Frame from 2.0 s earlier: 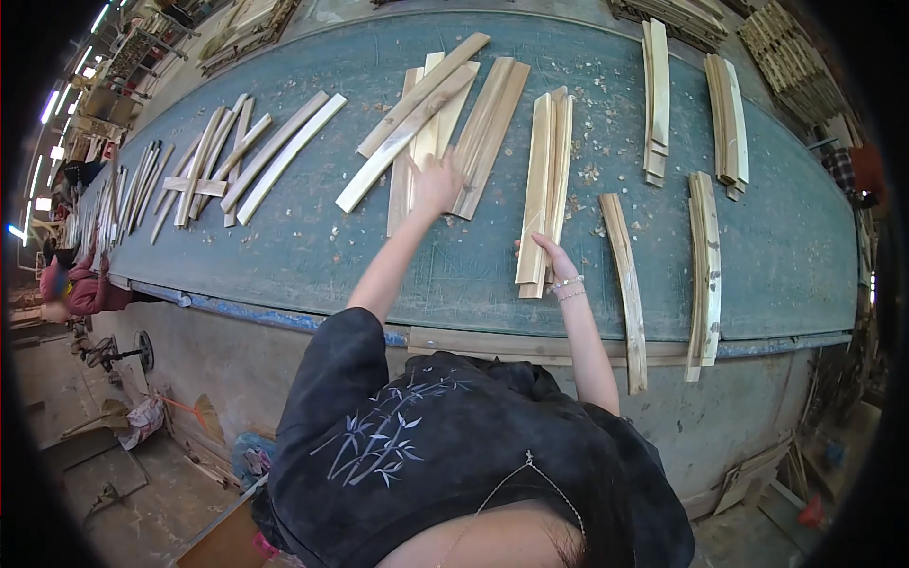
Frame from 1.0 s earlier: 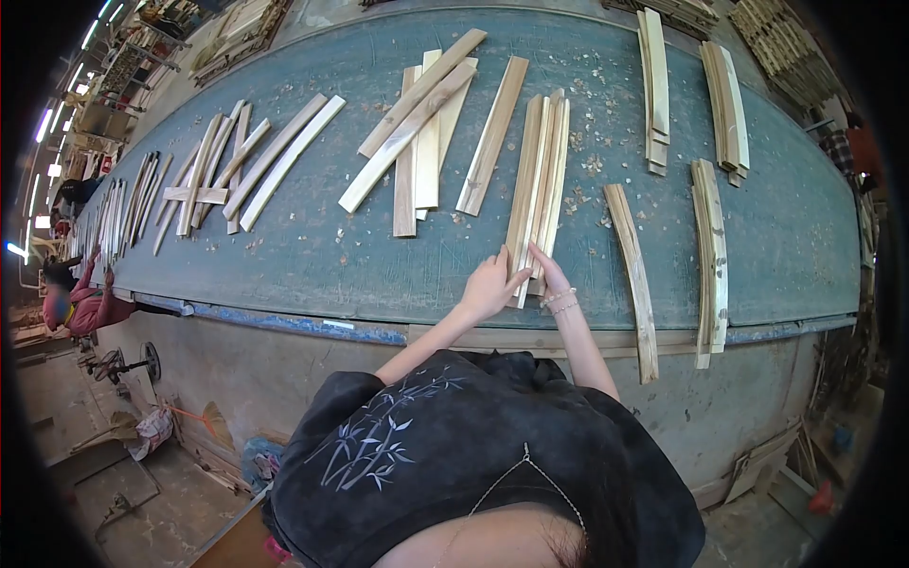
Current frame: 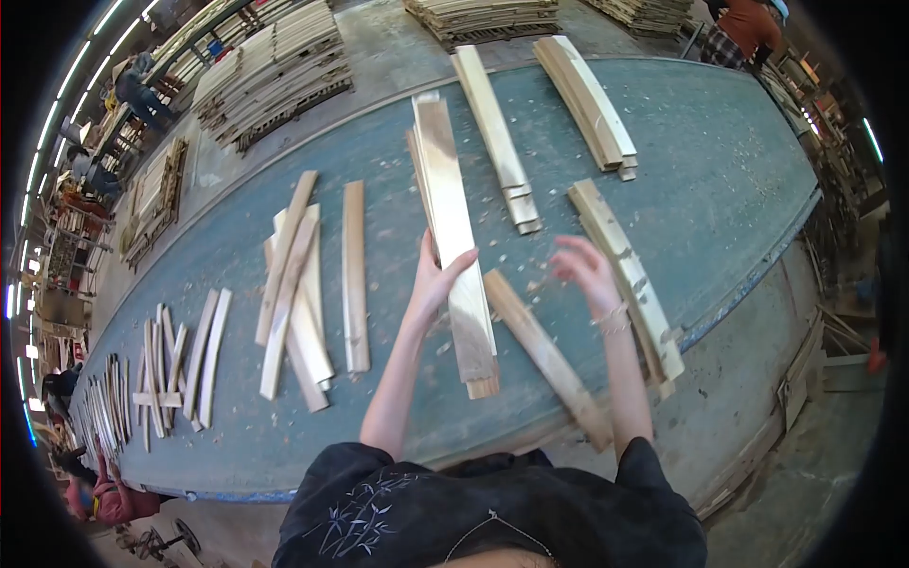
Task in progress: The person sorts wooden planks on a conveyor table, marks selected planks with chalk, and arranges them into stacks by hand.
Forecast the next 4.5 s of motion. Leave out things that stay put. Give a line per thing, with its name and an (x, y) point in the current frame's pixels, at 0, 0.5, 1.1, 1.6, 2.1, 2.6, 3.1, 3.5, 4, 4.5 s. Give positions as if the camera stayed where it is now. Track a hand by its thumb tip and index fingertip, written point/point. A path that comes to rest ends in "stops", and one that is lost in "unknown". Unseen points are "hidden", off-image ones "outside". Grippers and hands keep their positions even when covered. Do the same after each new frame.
bundle of pale wooden planks: (452, 239) (496, 135) (505, 133) (486, 149) stops
stack of pale wooden planks: (496, 138) (557, 106) stops
two-tone tan wooden plank: (355, 275) (355, 275) (355, 275) (352, 266) (394, 343) (396, 354) (380, 373) (387, 385) (411, 391) (411, 391)
cream wooden plank: (304, 312) (304, 312) (304, 312) (304, 312) (304, 312) (290, 325) (309, 423) (356, 422) hidden hidden
pale yellow wooden plank: (311, 270) (311, 270) (311, 270) (311, 270) (311, 270) (311, 270) (311, 270) (316, 294) (317, 369) (290, 358)
knotty tan wooden planks: (547, 358) (547, 358) (547, 358) (547, 358) (547, 358) (547, 358) (547, 358) (547, 358) (547, 358) (537, 340)
left hand: (479, 248)/(438, 225) (578, 95)/(557, 93) (541, 159)/(531, 144) (363, 344)/(340, 341) (379, 439)/(393, 445) (317, 379)/(305, 359) (342, 475)/(353, 459) (320, 391)/(298, 374) (307, 444)/(332, 435) (314, 448)/(303, 430)
right hand: (563, 252)/(561, 238) (666, 172)/(661, 168) (662, 239)/(658, 232) (559, 321)/(558, 302) (404, 403)/(400, 405) (390, 441)/(388, 427) (365, 460)/(369, 446) (375, 474)/(388, 455) (460, 448)/(490, 421) (563, 394)/(590, 375)

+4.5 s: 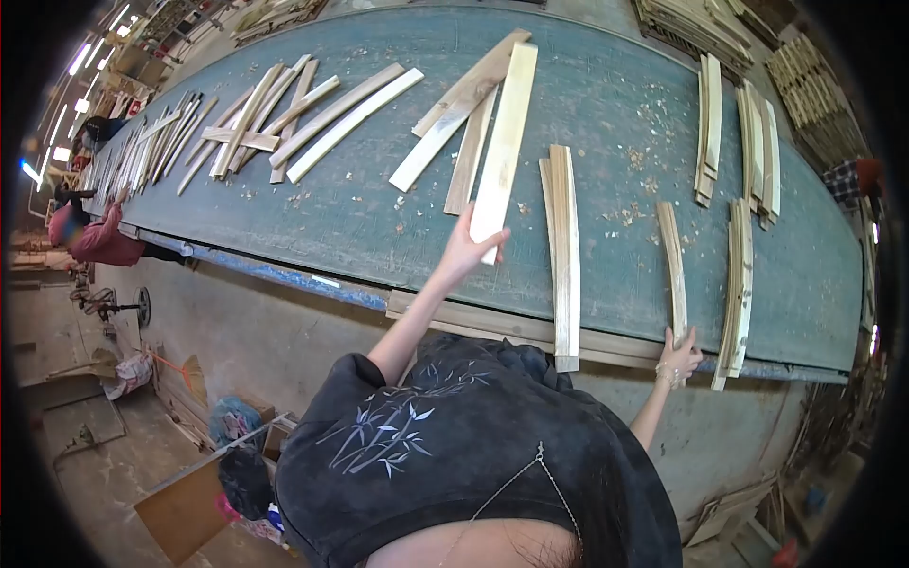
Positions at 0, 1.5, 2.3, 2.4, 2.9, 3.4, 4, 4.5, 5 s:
two-tone tan wooden plank: (564, 256) (564, 256) (564, 256) (564, 256) (561, 238) (537, 232) (538, 224) stops
pale yellow wooden plank: (503, 149) (424, 80) stops
cream and brown wooden plank: (442, 131) (459, 151) (568, 242) (576, 222) (574, 221) (556, 217) (542, 219) (542, 210) (542, 211)
light brown wooden plank: (469, 82) (469, 82) (469, 82) (469, 82) (469, 82) (469, 82) (469, 82) (470, 72) (440, 124)
tan wooden plank with pale edge: (470, 146) (470, 146) (470, 146) (470, 146) (469, 141) (452, 162) (457, 165) stops
knotty tan wooden planks: (675, 277) (631, 291) (625, 311) stops
left hand: (506, 231)/(493, 211) (420, 191)/(432, 200) (547, 328)/(542, 335) (528, 316)/(518, 317) (447, 187)/(459, 182) (420, 196)/(454, 228) (438, 207)/(447, 223) (444, 129)/(433, 105) (397, 129)/(427, 143)
right hand: (670, 330)/(694, 328) (590, 322)/(620, 328) (553, 241)/(584, 228) (556, 250)/(587, 231) (546, 263)/(589, 239) (522, 210)/(538, 220) (521, 241)/(556, 221) (521, 240)/(556, 220) unknown

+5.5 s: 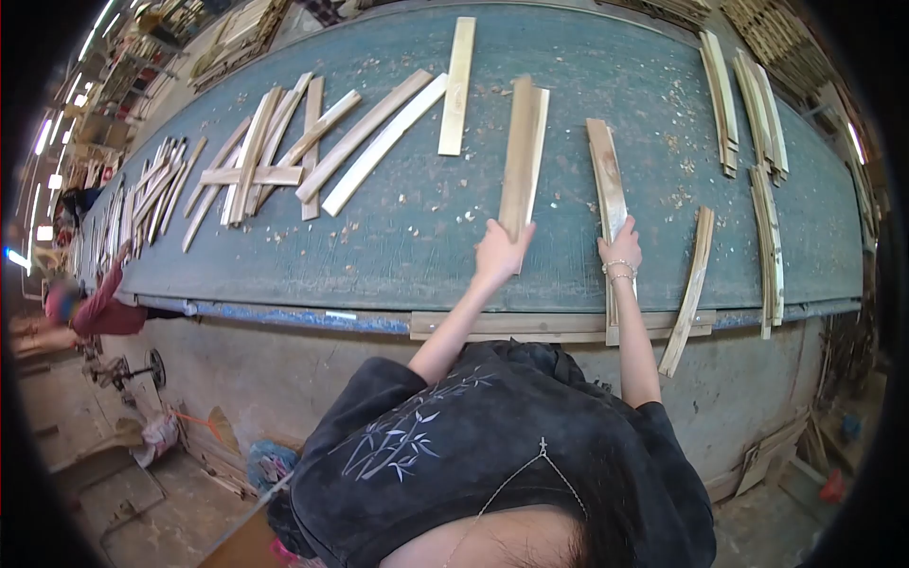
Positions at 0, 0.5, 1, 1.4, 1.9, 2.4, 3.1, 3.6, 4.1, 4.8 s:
white wooden plank: (385, 142) (385, 142) (389, 141) (396, 173) (517, 223) (780, 244) (756, 253) (750, 268) stops
pinkish tan wooden plank: (364, 133) (364, 133) (364, 133) (364, 133) (370, 127) (373, 192) (478, 202) (637, 208) (616, 214) (625, 222)
knotty tan wooden planks: (692, 291) (692, 291) (692, 291) (692, 291) (692, 291) (692, 291) (692, 291) (695, 284) (757, 280) (761, 279)
left hand: (526, 230)/(499, 229) (422, 222)/(395, 205) (332, 195)/(316, 177) (346, 232)/(345, 218) (323, 189)/(310, 168) (367, 235)/(382, 244) (496, 242)/(519, 255) (667, 286)/(649, 291) (637, 281)/(606, 280) (632, 285)/(594, 262)
right hand: (603, 241)/(630, 219) (598, 234)/(630, 206) (487, 216)/(515, 187) (377, 208)/(367, 215) (511, 305)/(509, 305) (758, 298)/(778, 302) (744, 310)/(764, 309) (676, 312)/(710, 303) (751, 307)/(765, 302) (614, 240)/(630, 230)

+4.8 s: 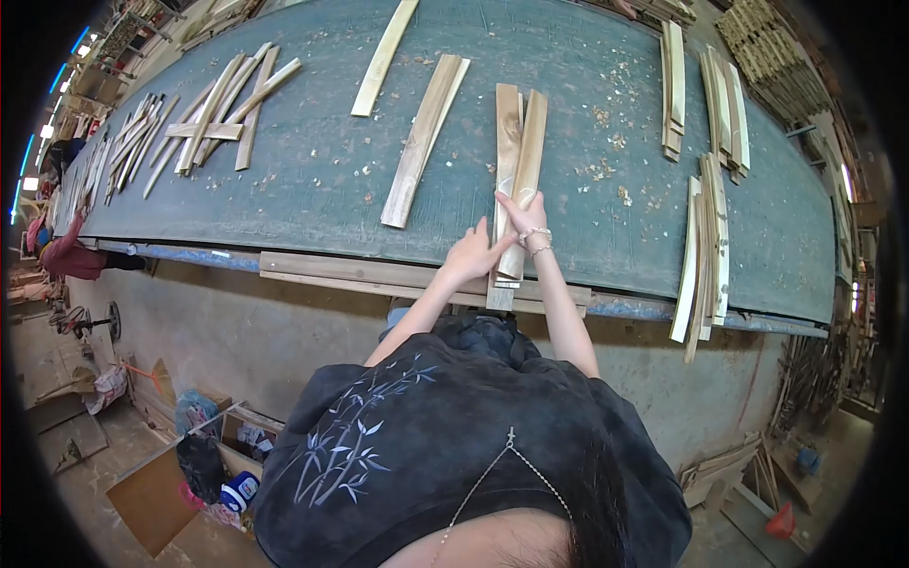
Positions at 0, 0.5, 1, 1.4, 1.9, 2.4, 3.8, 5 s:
two-tone tan wooden plank: (508, 192) (512, 186) (519, 174) (502, 173) (516, 179) stops
pinkish tan wooden plank: (524, 185) (513, 168) (525, 160) (511, 160) (505, 176) stops
pale plank with brown blotches: (253, 99) (253, 99) (250, 106) (260, 117) (332, 146) (367, 151) (521, 171) (684, 251)
beige wooden plank: (254, 109) (254, 109) (254, 109) (254, 109) (254, 109) (258, 99) (540, 142) (696, 215)
left hand: (511, 241)/(476, 217) (343, 186)/(340, 182) (251, 114)/(245, 103) (241, 130)/(235, 120) (305, 138)/(317, 146) (249, 152)/(237, 141) (548, 228)/(545, 219) (699, 279)/(692, 272)
right hand: (499, 196)/(529, 192) (490, 206)/(525, 188) (499, 219)/(533, 195) (479, 214)/(512, 198) (314, 160)/(304, 170) (333, 188)/(347, 193) (534, 277)/(572, 239) (671, 320)/(683, 333)

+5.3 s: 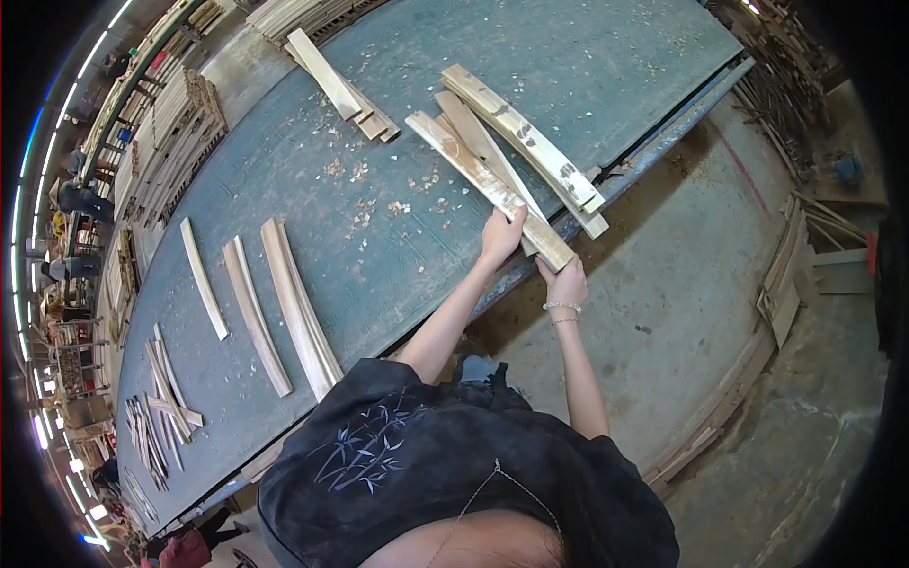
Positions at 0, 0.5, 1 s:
stack of dark-spotted planks: (523, 139) (520, 136) (509, 167)
left hand: (524, 207)/(507, 207) (524, 202)/(482, 185) (521, 203)/(482, 196)
right hand: (538, 263)/(569, 258) (537, 123)/(545, 136) (503, 175)/(519, 169)

